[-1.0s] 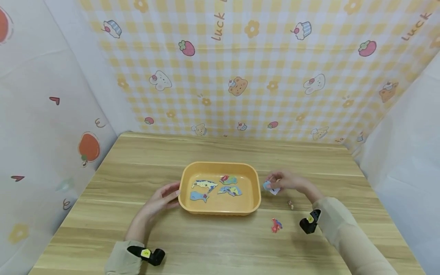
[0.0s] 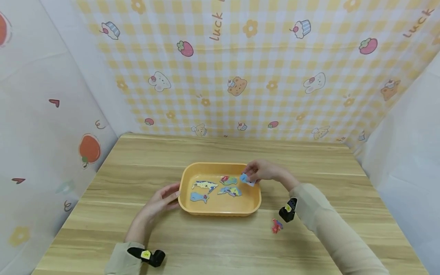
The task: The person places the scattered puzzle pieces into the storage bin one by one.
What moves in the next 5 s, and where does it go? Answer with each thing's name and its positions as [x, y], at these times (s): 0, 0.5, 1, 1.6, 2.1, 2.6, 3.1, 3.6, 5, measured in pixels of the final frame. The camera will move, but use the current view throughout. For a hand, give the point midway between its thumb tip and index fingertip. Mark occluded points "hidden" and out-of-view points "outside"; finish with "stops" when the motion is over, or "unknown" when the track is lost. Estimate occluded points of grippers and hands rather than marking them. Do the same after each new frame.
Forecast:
blue and lilac puzzle piece: [247, 180] [234, 186] [222, 197] [221, 202] stops
tiny orange puzzle piece: [292, 205] [292, 205] [292, 205] [292, 205] [292, 205] [292, 205] [292, 205] [287, 204] [248, 177]
right hand: [243, 179] [231, 184] [219, 196] [218, 198] [239, 181] [270, 183] [285, 200] [286, 206] [248, 180]

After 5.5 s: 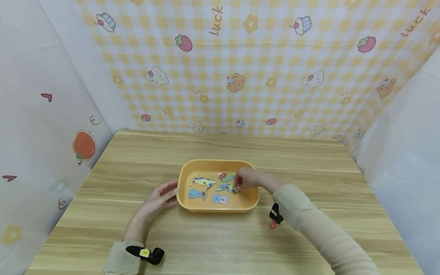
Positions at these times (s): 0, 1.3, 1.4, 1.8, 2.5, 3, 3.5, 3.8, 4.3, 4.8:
tiny orange puzzle piece: [235, 189] [235, 199] stops
red and purple puzzle piece: [273, 224] [273, 224] [273, 224] [273, 224] [275, 220] [269, 206] [270, 202] [269, 192] [262, 179] [245, 188]
right hand: [236, 190] [246, 175] [250, 173] [265, 184] [270, 220] [267, 208] [268, 203] [271, 193] [261, 177] [244, 187]

